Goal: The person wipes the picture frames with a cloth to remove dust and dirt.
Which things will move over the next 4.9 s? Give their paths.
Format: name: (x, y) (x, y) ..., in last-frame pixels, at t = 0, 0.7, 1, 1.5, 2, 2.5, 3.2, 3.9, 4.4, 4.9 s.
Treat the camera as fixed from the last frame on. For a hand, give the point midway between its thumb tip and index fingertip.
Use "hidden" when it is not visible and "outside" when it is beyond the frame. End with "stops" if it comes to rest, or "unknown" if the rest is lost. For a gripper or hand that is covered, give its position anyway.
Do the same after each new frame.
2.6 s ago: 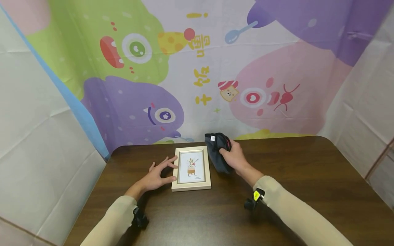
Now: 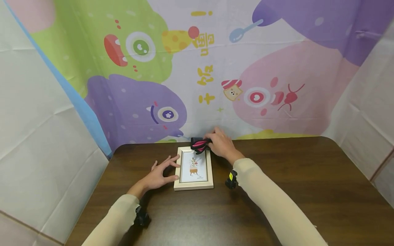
dark gray and pink cloth: (200, 144) (201, 147) (202, 149) (201, 149) (201, 149) (197, 148) (191, 147) (175, 148) (177, 146) (182, 145)
right hand: (203, 140) (201, 146) (204, 151) (205, 148) (206, 146) (202, 145) (195, 144) (181, 145) (183, 145) (188, 144)

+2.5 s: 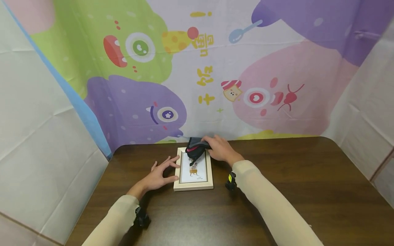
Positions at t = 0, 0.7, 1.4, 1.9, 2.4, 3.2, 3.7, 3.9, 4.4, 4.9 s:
dark gray and pink cloth: (196, 148) (190, 147) (175, 149) (177, 146) (182, 145) (197, 141) (194, 142) (191, 144) (179, 149) (177, 149)
right hand: (202, 145) (195, 145) (181, 145) (183, 145) (188, 144) (201, 141) (198, 142) (195, 143) (184, 145) (183, 145)

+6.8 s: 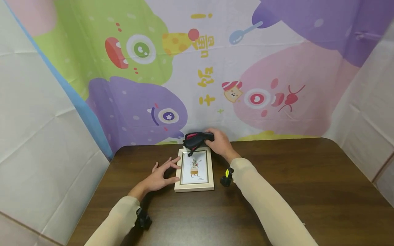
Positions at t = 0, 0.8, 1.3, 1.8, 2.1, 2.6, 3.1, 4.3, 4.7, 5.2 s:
dark gray and pink cloth: (197, 141) (195, 150) (197, 144) (195, 142) (193, 142) (192, 145) (192, 141) (176, 144) (180, 143) (190, 141)
right hand: (202, 137) (204, 139) (205, 135) (204, 134) (203, 134) (199, 137) (201, 132) (187, 135) (190, 134) (200, 133)

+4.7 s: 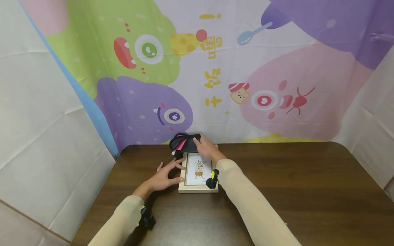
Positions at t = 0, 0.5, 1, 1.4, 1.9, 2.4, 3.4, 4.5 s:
dark gray and pink cloth: (185, 143) (195, 142) (201, 141) (198, 141) (187, 144) (181, 146) (189, 144) (202, 139)
right hand: (196, 135) (205, 133) (210, 132) (207, 132) (196, 135) (190, 137) (198, 135) (210, 129)

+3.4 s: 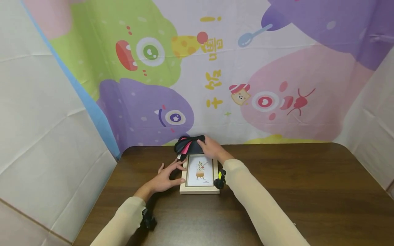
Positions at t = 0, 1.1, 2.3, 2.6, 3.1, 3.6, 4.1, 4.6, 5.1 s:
dark gray and pink cloth: (190, 145) (203, 140) (215, 163) (219, 175) (219, 201) (221, 215) (221, 219) stops
right hand: (199, 136) (211, 130) (218, 146) (220, 157) (218, 175) (221, 189) (225, 197) (229, 181) (231, 167)

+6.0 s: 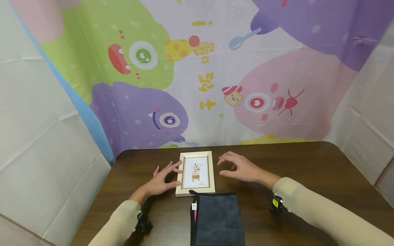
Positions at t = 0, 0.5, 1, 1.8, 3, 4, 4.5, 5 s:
right hand: (216, 167) (214, 171) (211, 173) stops

